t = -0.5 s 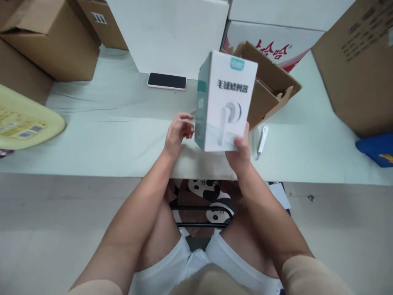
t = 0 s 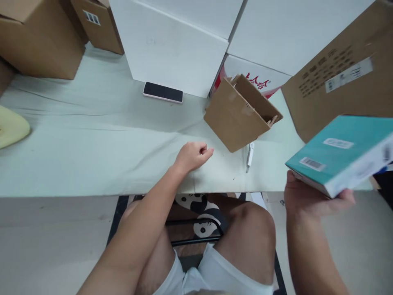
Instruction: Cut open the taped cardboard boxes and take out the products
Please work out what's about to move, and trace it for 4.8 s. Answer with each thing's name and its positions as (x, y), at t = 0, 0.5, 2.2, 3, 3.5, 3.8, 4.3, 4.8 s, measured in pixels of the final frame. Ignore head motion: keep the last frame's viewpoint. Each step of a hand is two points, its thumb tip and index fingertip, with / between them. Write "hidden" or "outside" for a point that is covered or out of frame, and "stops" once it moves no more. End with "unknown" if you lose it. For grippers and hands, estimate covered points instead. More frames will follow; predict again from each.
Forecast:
brown cardboard box: (241, 113) (241, 113) (239, 113) (253, 98) (284, 116) (299, 126) (295, 109) (274, 106)
white and teal lint remover box: (341, 154) hidden (261, 100) (261, 100) (261, 100) (261, 100) (261, 100) hidden
left hand: (211, 149)/(200, 156) (219, 159)/(209, 163) (215, 164)/(202, 168) (218, 165)/(206, 169) (216, 165)/(203, 170) (216, 164)/(204, 169) (221, 161)/(210, 164) (223, 162)/(212, 165)

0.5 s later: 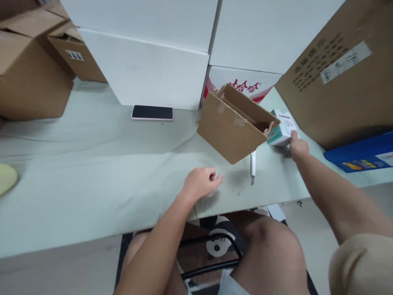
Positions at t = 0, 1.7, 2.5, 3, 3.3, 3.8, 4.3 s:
brown cardboard box: (235, 125) (233, 123) (246, 105) (284, 118) (302, 125) (294, 107) (271, 106)
left hand: (219, 177)/(209, 183) (215, 186)/(201, 193) (219, 185)/(206, 192) (216, 186)/(203, 193) (216, 185)/(204, 192) (222, 178)/(210, 184) (225, 179)/(213, 184)

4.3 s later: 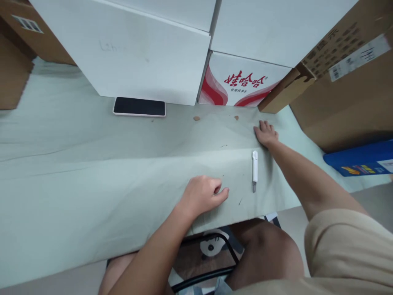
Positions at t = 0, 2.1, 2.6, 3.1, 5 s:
brown cardboard box: hidden (49, 218) (192, 180) (202, 173) (247, 204)
white utility knife: (255, 170) hidden hidden (260, 168) (293, 269)
left hand: (225, 189)/(212, 195) outside (137, 182)/(149, 152) (161, 188)/(148, 161) (206, 221)/(201, 192)
right hand: (256, 126)/(258, 123) (107, 218)/(90, 191) (232, 195)/(226, 158) (253, 171)/(256, 164) (247, 249)/(242, 257)

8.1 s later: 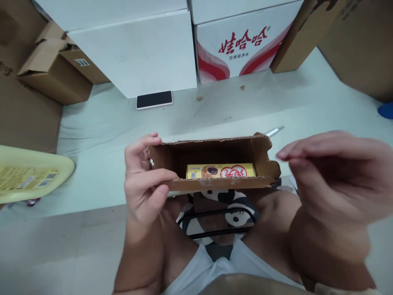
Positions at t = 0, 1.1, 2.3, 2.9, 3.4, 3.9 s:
brown cardboard box: (212, 164) (222, 172) (220, 162) (128, 124) (134, 127) (134, 127)
yellow snack box: (220, 171) (226, 178) (232, 150) (260, 114) (237, 114) (219, 147)
left hand: (167, 186)/(178, 181) (191, 185)/(173, 198) (198, 185)/(185, 176) (132, 140)/(126, 150) (210, 142)/(204, 135) (203, 171)/(191, 143)
right hand: (280, 156)/(287, 153) (244, 186)/(239, 173) (244, 157)/(254, 144) (278, 126)/(273, 127) (227, 134)/(230, 129) (238, 156)/(242, 137)

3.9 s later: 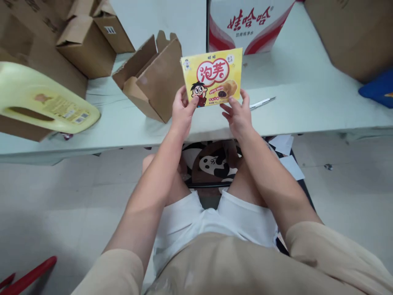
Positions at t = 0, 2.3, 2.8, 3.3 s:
yellow snack box: (212, 78) hidden hidden (258, 36)
left hand: (199, 93)/(193, 85) (206, 116)/(203, 124) (204, 112)/(200, 121) (202, 123)/(198, 133)

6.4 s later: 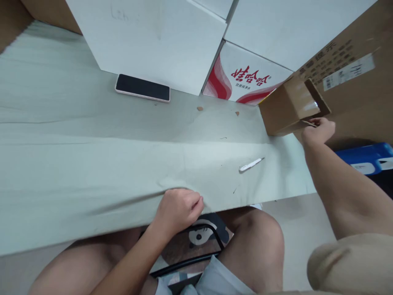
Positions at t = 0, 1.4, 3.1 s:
brown cardboard box: (292, 107) (278, 107) (278, 107)
left hand: (199, 197)/(189, 211) (136, 181)/(140, 194) (158, 138)/(152, 132)
right hand: (310, 127)/(305, 121) (66, 129)/(45, 110) (227, 172)/(226, 162)

